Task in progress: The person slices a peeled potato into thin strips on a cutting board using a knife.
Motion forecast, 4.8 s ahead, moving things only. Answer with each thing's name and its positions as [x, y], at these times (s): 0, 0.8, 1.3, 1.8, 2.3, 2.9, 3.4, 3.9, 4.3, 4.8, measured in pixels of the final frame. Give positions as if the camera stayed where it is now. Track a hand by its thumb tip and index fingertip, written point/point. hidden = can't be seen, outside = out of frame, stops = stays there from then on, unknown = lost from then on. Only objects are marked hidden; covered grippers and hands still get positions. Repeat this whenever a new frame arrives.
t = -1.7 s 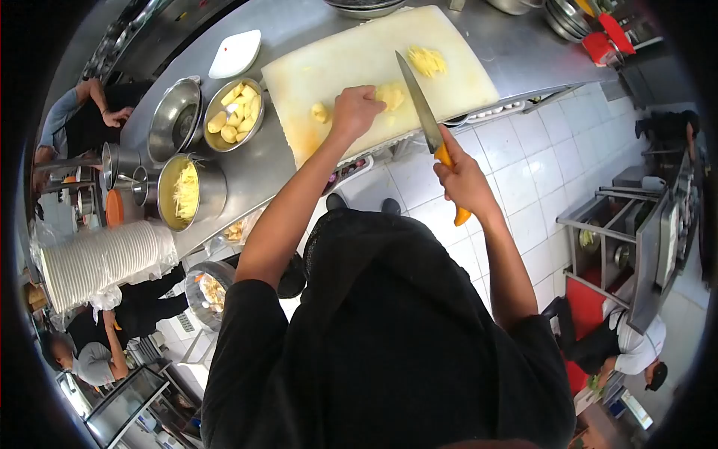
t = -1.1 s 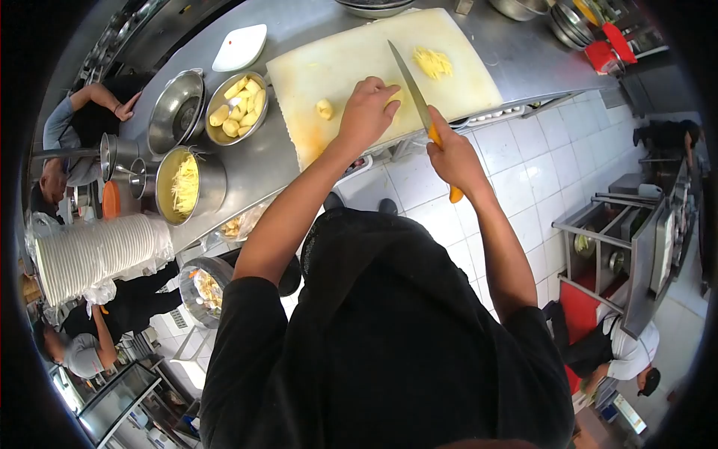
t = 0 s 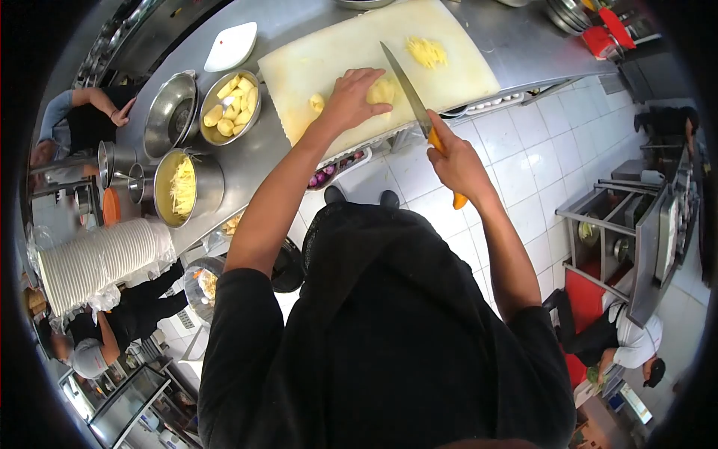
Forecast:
chef's knife with orange handle: [425, 123] [428, 123] [427, 127] [426, 127] [428, 130] [424, 134] [419, 126] [394, 81] [391, 79] [395, 87]
left hand: [389, 105]/[383, 72] [388, 131]/[386, 127] [363, 85]/[365, 75] [388, 99]/[390, 86] [390, 103]/[391, 83] [384, 100]/[382, 88] stops
right hand: [433, 151]/[432, 112] [437, 155]/[438, 116] [435, 157]/[436, 117] [434, 159]/[435, 117] [436, 160]/[437, 120] [434, 167]/[434, 125] [431, 154]/[428, 115] [405, 101]/[396, 65] [400, 96]/[392, 61] [408, 110]/[400, 72]

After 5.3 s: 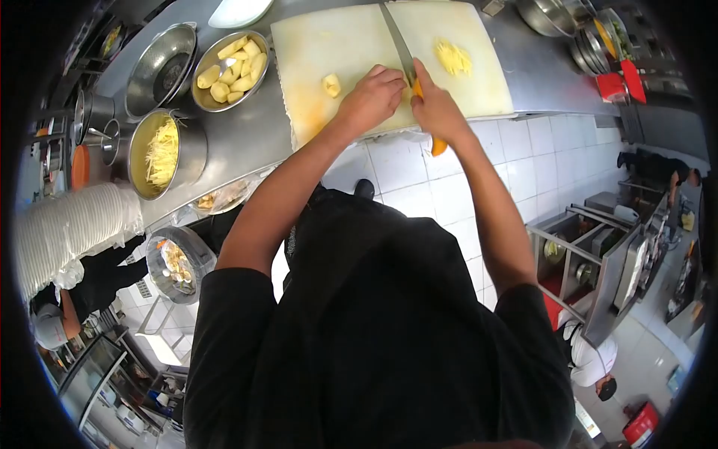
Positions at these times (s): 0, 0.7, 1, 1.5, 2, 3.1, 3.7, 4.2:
chef's knife with orange handle: [411, 75] [415, 78] [408, 80] [409, 83] [420, 98] [408, 77] [417, 98] [407, 75]
left hand: [400, 91]/[403, 86] [399, 91]/[400, 87] [398, 91]/[399, 88] [398, 91]/[399, 88] [384, 94]/[398, 86] stops
right hand: [419, 99]/[418, 61] [424, 102]/[421, 65] [415, 110]/[418, 67] [416, 110]/[416, 68] [429, 122]/[425, 80] [417, 101]/[413, 59] [426, 129]/[423, 82] [416, 101]/[412, 61]

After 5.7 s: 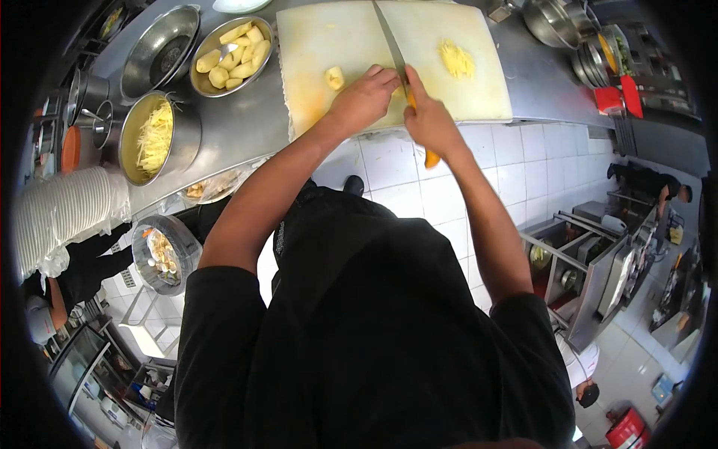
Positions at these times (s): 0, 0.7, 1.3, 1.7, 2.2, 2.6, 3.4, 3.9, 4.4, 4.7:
chef's knife with orange handle: [404, 80] [411, 93] [411, 96] [399, 74] [401, 88] [409, 107] [397, 73] [396, 70] [393, 71] [403, 103]
right hand: [413, 107]/[412, 65] [415, 118]/[414, 74] [418, 125]/[415, 79] [405, 104]/[406, 62] [407, 118]/[409, 72] [415, 139]/[418, 90] [402, 102]/[405, 62] [401, 101]/[405, 59] [400, 103]/[403, 60] [408, 135]/[411, 87]

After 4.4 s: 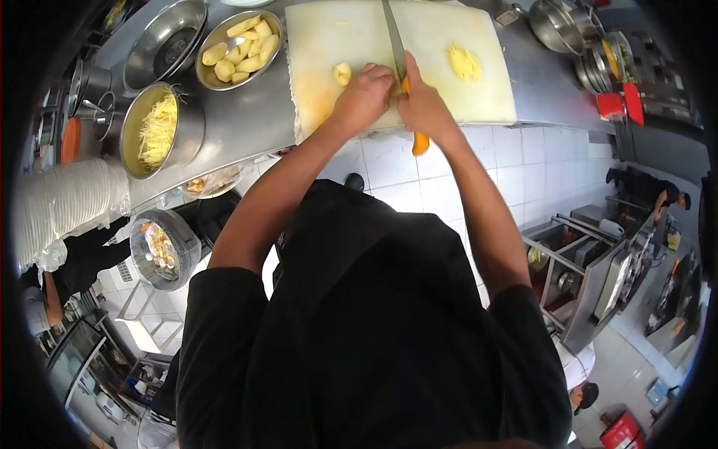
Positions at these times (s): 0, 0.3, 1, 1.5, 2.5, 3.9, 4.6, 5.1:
chef's knife with orange handle: [402, 71] [411, 103] [405, 97] [416, 112] [416, 116] [400, 68] [399, 80] [401, 93]
stack of thin potato slices: [397, 86] [402, 85] [408, 84] [407, 83] [408, 84] hidden [416, 84] [415, 84]
right hand: [407, 103]/[411, 60] [415, 135]/[419, 87] [410, 132]/[417, 86] [424, 145]/[425, 98] [419, 150]/[425, 105] [405, 100]/[410, 61] [403, 109]/[407, 67] [406, 124]/[411, 81]

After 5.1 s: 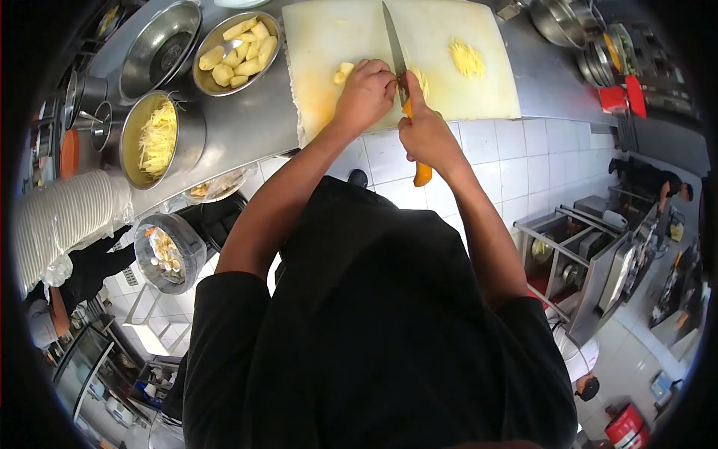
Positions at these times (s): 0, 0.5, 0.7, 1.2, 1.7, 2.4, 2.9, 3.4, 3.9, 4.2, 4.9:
chef's knife with orange handle: [404, 92] [408, 68] [405, 87] [398, 76] [415, 80] [450, 84] [445, 87] [459, 91] [460, 95] [472, 97] [435, 121]
stack of thin potato slices: [418, 83] [421, 84] [422, 84] [419, 81] [407, 79] [463, 63] [466, 64] [464, 61] [463, 62] hidden hidden
left hand: [391, 83]/[394, 83] [387, 81]/[391, 78] [385, 80]/[390, 77] [387, 83]/[391, 81] [379, 85]/[380, 79] [338, 91]/[333, 82] [442, 88]/[440, 80] [464, 47]/[462, 43] [473, 52]/[469, 46] [463, 75]/[453, 69] [330, 40]/[327, 28]
right hand: [410, 124]/[414, 79] [416, 95]/[418, 55] [409, 118]/[413, 74] [402, 105]/[408, 61] [419, 105]/[424, 65] [453, 106]/[460, 70] [459, 126]/[473, 108] [470, 124]/[474, 112] [466, 129]/[477, 119] [477, 134]/[485, 123] [434, 153]/[441, 133]

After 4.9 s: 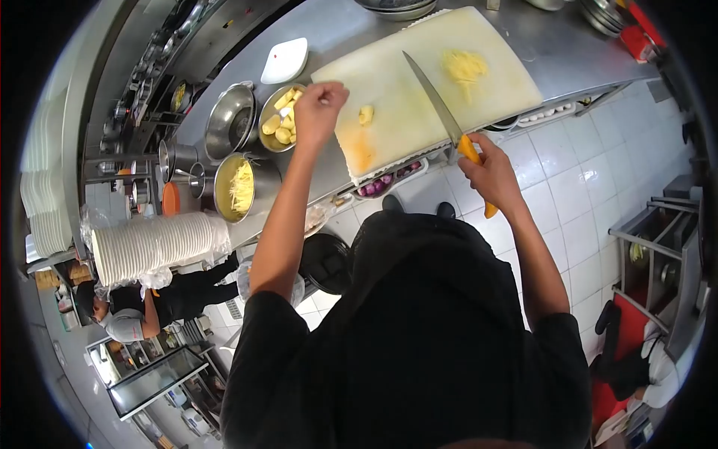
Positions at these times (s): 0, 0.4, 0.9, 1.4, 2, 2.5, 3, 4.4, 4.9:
chef's knife with orange handle: [454, 131] [448, 141] [451, 146] [451, 148] [451, 150] [452, 150] [440, 132] [420, 135] [416, 133]
peeled potato chunk: [366, 114] [367, 113] [362, 111] [391, 124] [395, 122] [397, 123] hidden [397, 122] [397, 121]
left hand: [344, 91]/[340, 83] [369, 125]/[364, 102] [356, 120]/[356, 103] [391, 135]/[394, 111] [402, 136]/[392, 116] [403, 132]/[396, 116] [415, 135]/[413, 123] [395, 124]/[392, 119] [396, 125]/[393, 121]
right hand: [461, 161]/[467, 141] [458, 171]/[463, 152] [461, 173]/[465, 153] [460, 172]/[465, 147] [462, 177]/[464, 156] [457, 172]/[462, 155] [448, 158]/[447, 143] [425, 157]/[435, 145] [420, 154]/[431, 144]

